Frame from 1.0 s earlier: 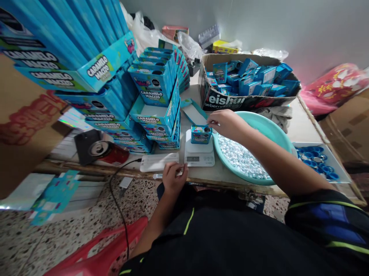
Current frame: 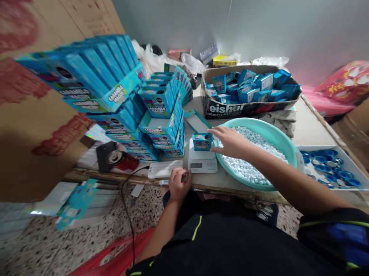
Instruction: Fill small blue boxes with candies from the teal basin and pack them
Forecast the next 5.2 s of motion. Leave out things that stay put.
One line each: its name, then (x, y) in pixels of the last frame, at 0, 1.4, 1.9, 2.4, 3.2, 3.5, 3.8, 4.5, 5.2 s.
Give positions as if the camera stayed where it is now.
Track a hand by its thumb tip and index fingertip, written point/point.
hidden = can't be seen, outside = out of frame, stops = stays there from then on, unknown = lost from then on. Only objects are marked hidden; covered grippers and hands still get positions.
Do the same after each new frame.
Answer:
small blue candy box: hidden hidden hidden (269, 79) (238, 122) (237, 124) (236, 126) (241, 127) (247, 130)
handful of white and blue candies: hidden hidden hidden hidden hidden hidden (241, 143) (254, 137) (266, 121)
right hand: (212, 147)/(207, 133) (154, 110)/(144, 99) (238, 100)/(253, 84) (264, 89)/(271, 77) (232, 150)/(239, 131) (235, 153)/(238, 136) (237, 150)/(236, 138) (248, 129)/(251, 128) (274, 104)/(271, 108)

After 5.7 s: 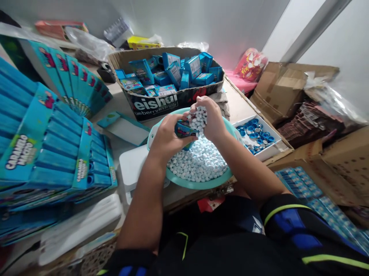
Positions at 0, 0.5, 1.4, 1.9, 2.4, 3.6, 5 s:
small blue candy box: (185, 131) (187, 134) (186, 133) (187, 132) (183, 128) (176, 124) (179, 125)
left hand: (197, 139)/(188, 120) (195, 135)/(193, 124) (194, 132)/(186, 128) (196, 133)/(187, 129) (193, 130)/(184, 120) (188, 127)/(178, 119) (188, 130)/(178, 119)
right hand: (194, 94)/(198, 103) (198, 90)/(198, 103) (190, 101)/(191, 116) (194, 101)/(196, 115) (199, 90)/(193, 102) (182, 116)/(183, 120) (187, 109)/(178, 94)

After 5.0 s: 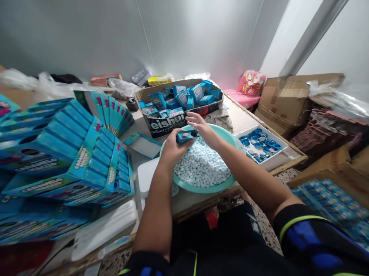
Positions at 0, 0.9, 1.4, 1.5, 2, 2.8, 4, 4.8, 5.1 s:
small blue candy box: (186, 137) (190, 137) (194, 145) (195, 145) (183, 137) (180, 135) (188, 137) (191, 137) (191, 138)
left hand: (193, 141)/(185, 133) (192, 142)/(188, 129) (203, 152)/(201, 141) (201, 150)/(199, 142) (188, 138)/(183, 134) (185, 137)/(180, 130) (195, 143)/(193, 134) stops
right hand: (191, 124)/(184, 114) (205, 109)/(186, 112) (188, 114)/(178, 116) (186, 116)/(177, 118) (192, 115)/(183, 121) (187, 162)/(191, 154) (198, 108)/(196, 112) (198, 107)/(194, 116) (194, 108)/(192, 118)

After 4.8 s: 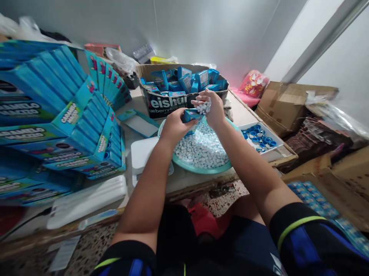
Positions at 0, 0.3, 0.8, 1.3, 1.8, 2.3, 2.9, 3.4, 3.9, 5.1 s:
small blue candy box: (192, 117) (192, 118) (189, 117) (190, 119) (186, 118) (182, 118) (183, 118) (177, 112) (177, 112) (174, 110)
left hand: (197, 121)/(193, 113) (198, 122)/(194, 113) (195, 120)/(192, 114) (198, 122)/(195, 112) (195, 119)/(190, 114) (190, 117)/(186, 113) (192, 117)/(187, 113) (185, 109)/(177, 106) (183, 109)/(177, 107) (180, 106)/(172, 108)
right hand: (205, 82)/(198, 94) (201, 84)/(195, 97) (195, 83)/(188, 98) (200, 81)/(189, 96) (204, 78)/(186, 96) (179, 107)/(172, 104) (183, 102)/(173, 102) (188, 100)/(185, 100) (185, 107)/(181, 103) unknown

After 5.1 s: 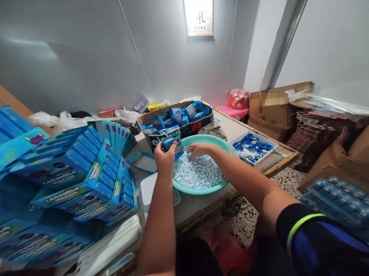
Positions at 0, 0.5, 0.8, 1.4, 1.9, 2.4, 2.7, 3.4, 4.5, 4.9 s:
left hand: (176, 141)/(172, 144) (178, 142)/(173, 143) (178, 142)/(173, 143) (179, 143)/(174, 143) (182, 145)/(177, 142) (185, 147)/(180, 141) (185, 147)/(180, 141) (184, 146)/(179, 143) (180, 143)/(174, 143) (181, 144)/(176, 143)

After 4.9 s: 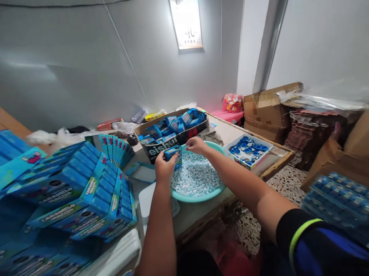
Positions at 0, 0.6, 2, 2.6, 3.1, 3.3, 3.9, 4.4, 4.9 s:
small blue candy box: (174, 157) (176, 158) (177, 159) (178, 159) (143, 183) (143, 185) (152, 188) stops
left hand: (178, 153)/(173, 152) (180, 154)/(175, 152) (182, 155)/(178, 154) (181, 154)/(177, 152) (149, 177)/(140, 178) (150, 182)/(137, 182) (133, 198)/(126, 193) (110, 218)/(120, 203) (136, 204)/(123, 204)
right hand: (186, 150)/(186, 149) (180, 141)/(181, 139) (177, 149)/(178, 145) (180, 139)/(181, 140) unknown

